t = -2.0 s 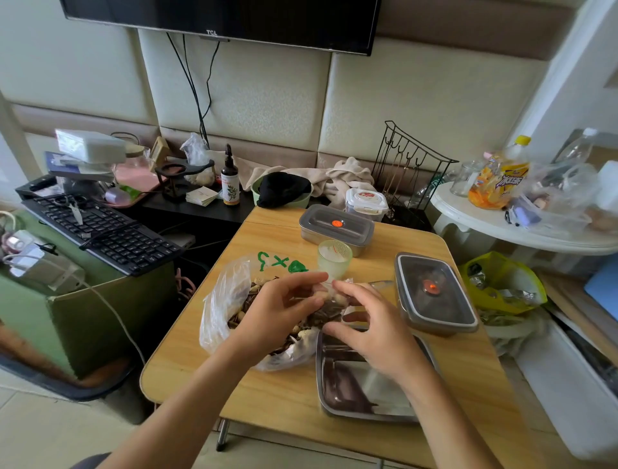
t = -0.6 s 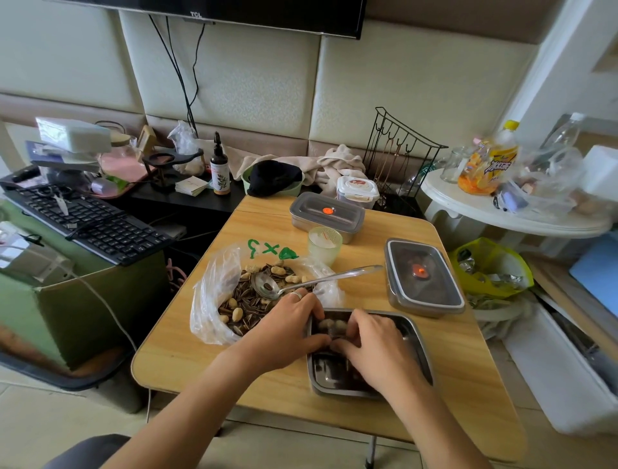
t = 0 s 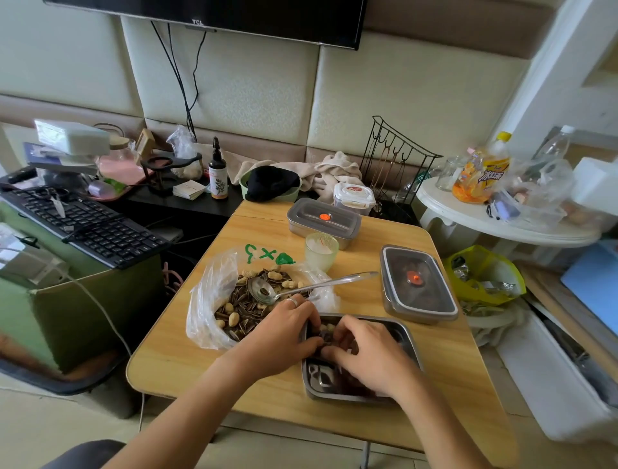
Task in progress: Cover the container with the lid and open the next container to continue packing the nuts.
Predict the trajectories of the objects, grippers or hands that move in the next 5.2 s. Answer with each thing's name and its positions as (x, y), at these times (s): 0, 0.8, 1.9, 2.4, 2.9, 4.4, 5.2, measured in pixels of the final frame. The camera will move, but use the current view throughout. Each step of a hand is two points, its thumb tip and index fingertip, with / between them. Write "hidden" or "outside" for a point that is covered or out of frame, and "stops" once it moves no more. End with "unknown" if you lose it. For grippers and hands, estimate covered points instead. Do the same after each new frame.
small clear zip bag: hidden (318, 243) (304, 252) (297, 265) (288, 274) (284, 285) (281, 284)
left hand: (324, 338)/(321, 322) (322, 323)/(323, 318) (291, 267)/(288, 260) (282, 268)/(282, 272) (278, 273)/(275, 276) (277, 279)/(280, 287) (284, 275)/(280, 281)
right hand: (322, 346)/(335, 339) (317, 263)/(309, 239) (305, 251)/(309, 252) (302, 264)/(306, 268) (304, 267)/(303, 268) (287, 275)/(283, 284) (287, 279)/(283, 283)

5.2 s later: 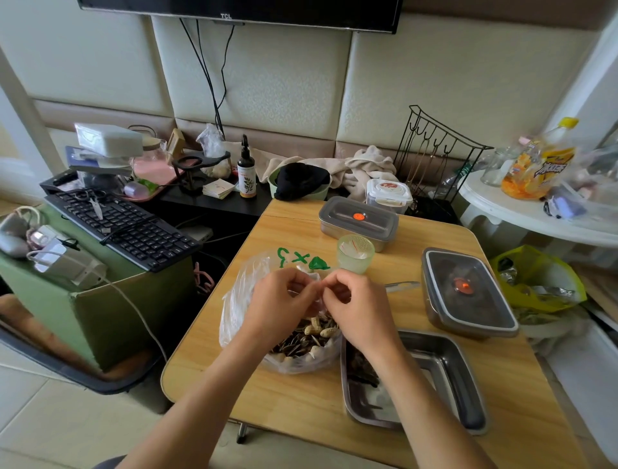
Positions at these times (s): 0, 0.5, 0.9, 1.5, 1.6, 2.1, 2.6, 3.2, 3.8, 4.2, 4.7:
small clear zip bag: (318, 293) (322, 294) (312, 289) (310, 292) (310, 293) (310, 292) (297, 288) (263, 283) (266, 283) (265, 285) (275, 288)
long-handled metal spoon: (391, 287) (391, 287) (391, 287) (391, 287) (391, 287) (391, 287) (346, 296) (339, 273) (333, 286) (344, 290) (369, 282)
left hand: (320, 284)/(316, 290) (311, 289)/(317, 299) (300, 292)/(297, 296) (322, 319)/(314, 264) (322, 314)/(316, 268) (319, 298)/(310, 284) (302, 286)/(292, 286) (273, 287)/(259, 278) (272, 292)/(262, 282) (272, 290)/(263, 283) (281, 288)/(267, 274)
right hand: (324, 287)/(320, 292) (330, 284)/(332, 292) (329, 285)/(323, 282) (319, 290)/(307, 292) (315, 293)/(307, 293) (302, 288)/(306, 299) (388, 288)/(385, 280) (359, 258)/(350, 259) (345, 263)/(340, 269) (358, 266)/(351, 280) (396, 268)/(381, 279)

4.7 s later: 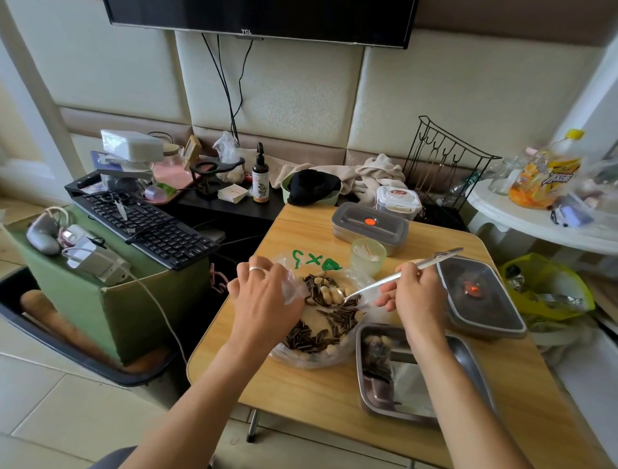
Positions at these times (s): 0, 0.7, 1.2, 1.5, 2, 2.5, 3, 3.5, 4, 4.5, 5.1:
small clear zip bag: (294, 286) (316, 291) (317, 283) (318, 283) (312, 280) (276, 274) (282, 284) (287, 284) (321, 290) (325, 284) (323, 282)
long-handled metal spoon: (384, 281) (371, 265) (370, 262) (369, 264) (371, 256) (360, 262) (339, 272) (360, 283) (403, 268) (364, 267) (363, 266)
left hand: (299, 286)/(285, 274) (337, 297)/(311, 290) (340, 283)/(315, 281) (341, 282)/(316, 280) (336, 280)/(316, 271) (295, 271)/(282, 259) (301, 292)/(282, 283) (308, 293)/(287, 287) (332, 300)/(318, 294) (343, 286)/(324, 286) (342, 279)/(324, 282)
right hand: (409, 269)/(394, 279) (387, 251)/(375, 259) (386, 257)/(377, 261) (385, 262)/(372, 270) (392, 260)/(375, 263) (367, 258)/(360, 255) (351, 266)/(341, 267) (384, 274)/(368, 276) (434, 261)/(417, 261) (378, 267)/(370, 262) (379, 269)/(367, 260)

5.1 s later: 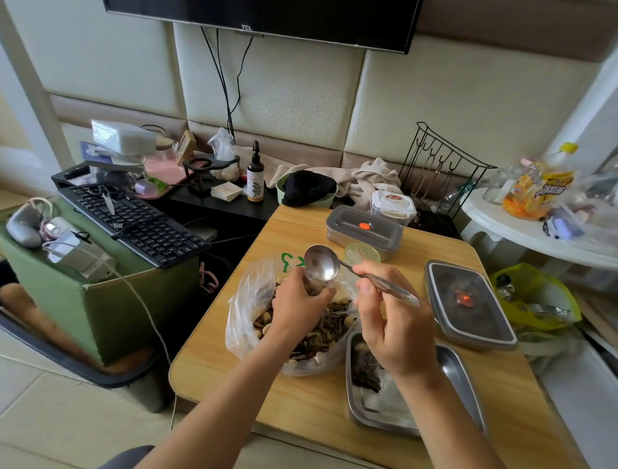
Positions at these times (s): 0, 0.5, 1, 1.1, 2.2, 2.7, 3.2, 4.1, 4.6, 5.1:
small clear zip bag: (315, 286) (280, 267) (262, 268) (265, 270) (320, 296) (317, 298) (310, 288) (328, 300) (334, 306) (338, 306)
long-handled metal spoon: (356, 273) (371, 285) (325, 292) (330, 294) (370, 277) (369, 275) (370, 294) (412, 293) stops
left hand: (334, 284)/(315, 286) (289, 259)/(288, 259) (277, 262)/(272, 263) (279, 266)/(274, 267) (338, 295)/(320, 293) (335, 294)/(317, 291) (326, 286)/(309, 282) (339, 311)/(329, 301) (341, 295)/(329, 300) (340, 291)/(337, 298)
right hand: (372, 276)/(360, 266) (394, 264)/(381, 269) (336, 273)/(329, 280) (346, 268)/(336, 280) (386, 276)/(373, 273) (389, 273)/(376, 273) (393, 279)/(377, 288) (346, 302)/(348, 306) (352, 294)/(355, 296) (354, 294)/(356, 297)

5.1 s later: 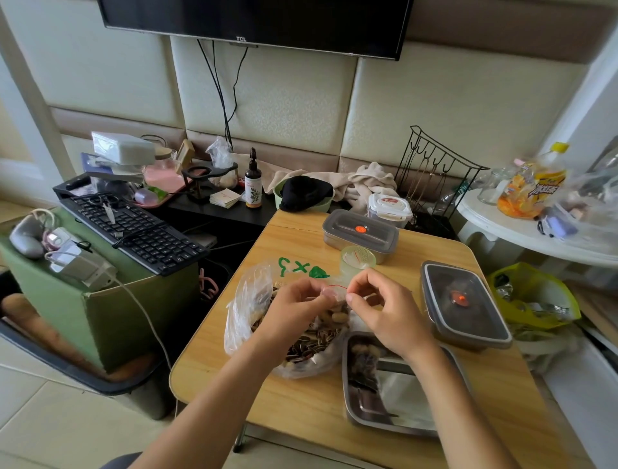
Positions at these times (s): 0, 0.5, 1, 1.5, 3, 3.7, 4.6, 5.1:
left hand: (335, 294)/(332, 301) (342, 296)/(339, 300) (332, 284)/(338, 292) (337, 288)/(340, 295) (333, 291)/(333, 294) (331, 291)/(332, 296) stops
right hand: (349, 296)/(351, 299) (352, 290)/(355, 291) (346, 286)/(343, 294) (346, 287)/(341, 291) (338, 290)/(334, 295) (335, 288)/(335, 294) (339, 282)/(337, 294) (341, 285)/(336, 293)

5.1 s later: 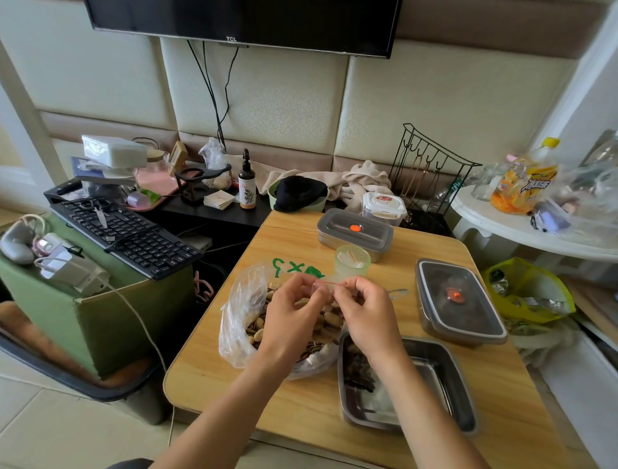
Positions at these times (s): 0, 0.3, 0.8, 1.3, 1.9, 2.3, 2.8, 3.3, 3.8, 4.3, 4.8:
small clear zip bag: (328, 313) (326, 315) (324, 313) (324, 314) (325, 314) (322, 315) (322, 316) (322, 314) (325, 314) (324, 312) (349, 312)
left hand: (325, 286)/(327, 290) (325, 288)/(326, 292) (318, 284)/(321, 290) (321, 286)/(321, 293) (320, 281)/(322, 291) (320, 286)/(323, 291) (321, 288)/(321, 292) (317, 283)/(321, 290) (322, 288)/(324, 291) (319, 287)/(321, 291) (347, 317)/(333, 280)
right hand: (335, 284)/(330, 293) (332, 286)/(330, 289) (330, 284)/(330, 288) (331, 285)/(328, 291) (334, 281)/(331, 288) (329, 288)/(328, 290) (328, 290)/(327, 296) (327, 286)/(326, 291) (330, 288)/(329, 295) (335, 287)/(337, 294) (367, 289)/(356, 289)

